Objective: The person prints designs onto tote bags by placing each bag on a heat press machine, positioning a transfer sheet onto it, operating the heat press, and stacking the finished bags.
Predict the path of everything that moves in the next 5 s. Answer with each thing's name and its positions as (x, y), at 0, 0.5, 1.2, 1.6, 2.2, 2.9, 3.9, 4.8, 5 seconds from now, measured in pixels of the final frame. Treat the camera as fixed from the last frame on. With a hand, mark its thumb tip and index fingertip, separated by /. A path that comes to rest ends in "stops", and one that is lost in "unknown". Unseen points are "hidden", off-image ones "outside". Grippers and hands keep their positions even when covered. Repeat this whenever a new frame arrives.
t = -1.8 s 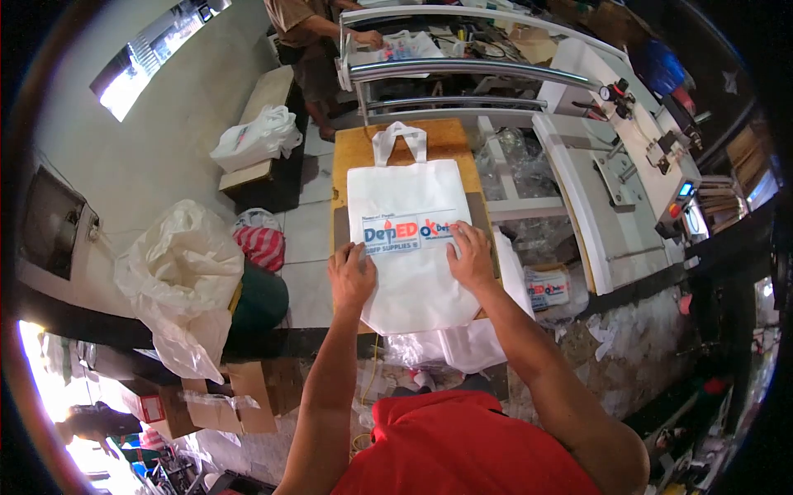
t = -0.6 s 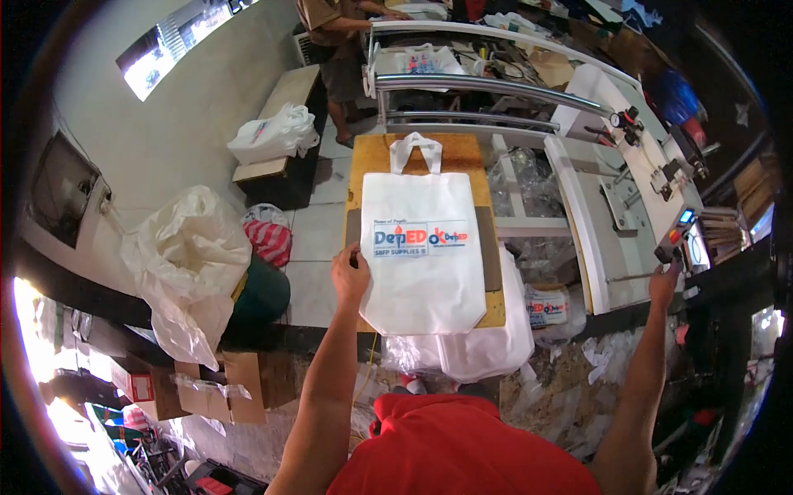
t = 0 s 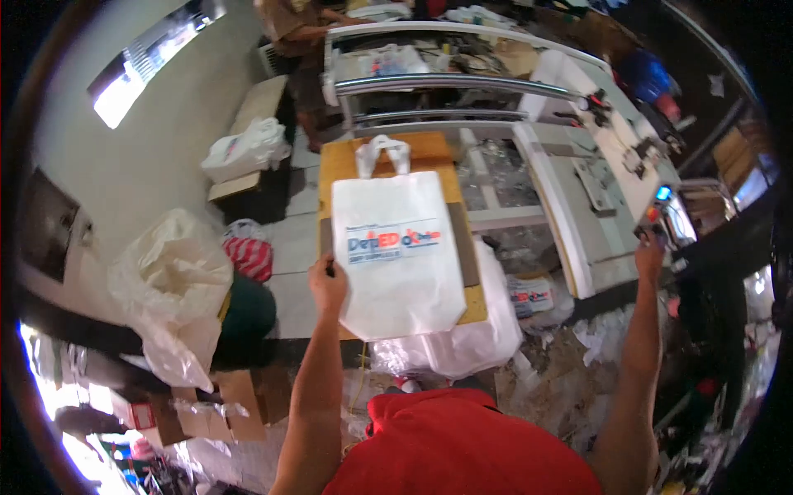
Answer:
white heat press head with control panel: (610, 170) (614, 173) (586, 168) (511, 174) (415, 191) (392, 196) stops
plain white tote bag: (477, 334) (477, 334) (477, 334) (477, 334) (477, 334) (472, 305) (627, 348) (598, 222) (600, 222)
left hand: (334, 262)/(331, 252) (335, 262)/(331, 251) (334, 263)/(330, 251) (325, 263)/(324, 254) (396, 289)/(401, 275) (429, 270)/(417, 275) (603, 344)/(589, 319) (589, 248)/(582, 229) (590, 254)/(583, 241)
right hand: (643, 232)/(647, 225) (642, 231)/(645, 229) (614, 236)/(621, 237) (544, 250)/(551, 253) (440, 284)/(434, 267) (499, 316)/(511, 308) (660, 298)/(657, 270) (630, 237)/(631, 227) (635, 239)/(638, 231)

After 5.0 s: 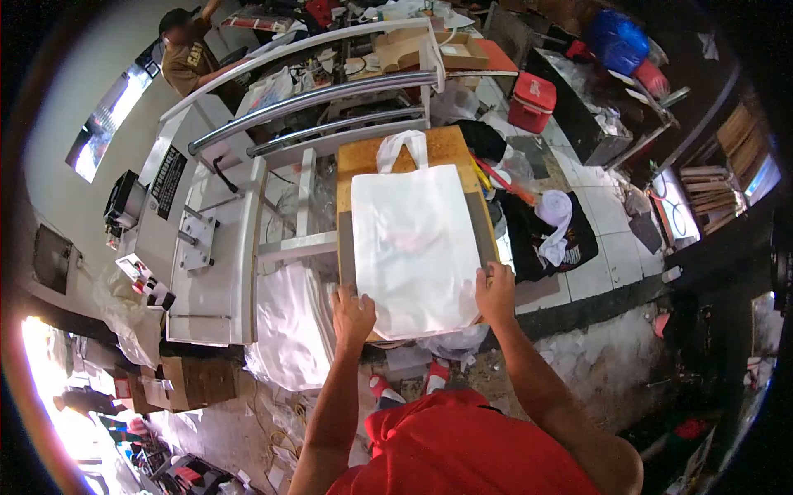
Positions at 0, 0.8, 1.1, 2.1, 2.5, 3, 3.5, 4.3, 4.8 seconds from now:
DepEd logo transfer sheet: hidden hidden hidden (368, 319) (361, 316) (398, 328) (412, 232) stops
left hand: (363, 295)/(350, 279) (351, 302)/(346, 299) (328, 377)/(326, 375) (343, 430)/(342, 426) (346, 410)/(341, 400) (355, 333)/(356, 332) (369, 248)/(361, 241) (380, 266)/(374, 251) (380, 266)/(374, 252)
right hand: (477, 271)/(488, 259) (491, 284)/(499, 281) (436, 344)/(440, 331) (375, 311)/(378, 305) (373, 333)/(371, 330) (442, 330)/(439, 304) (454, 222)/(463, 201) (451, 254)/(453, 238) (451, 254)/(452, 240)

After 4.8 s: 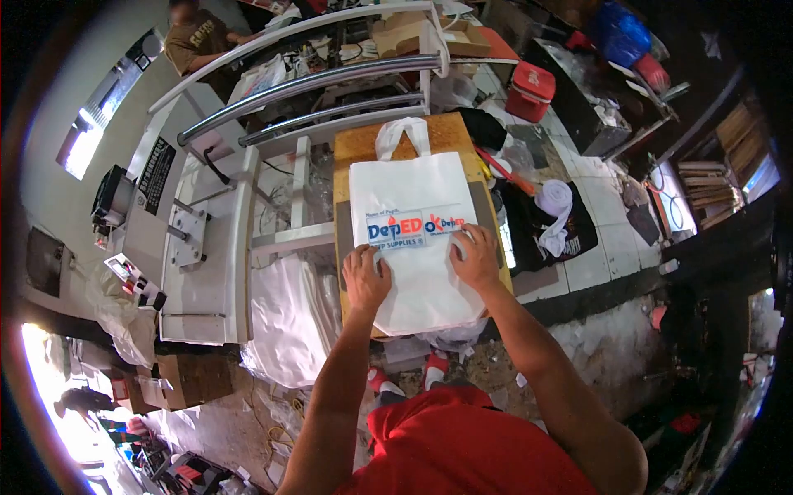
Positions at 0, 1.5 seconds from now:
left hand: (381, 259)/(374, 245) (161, 309)/(145, 297)

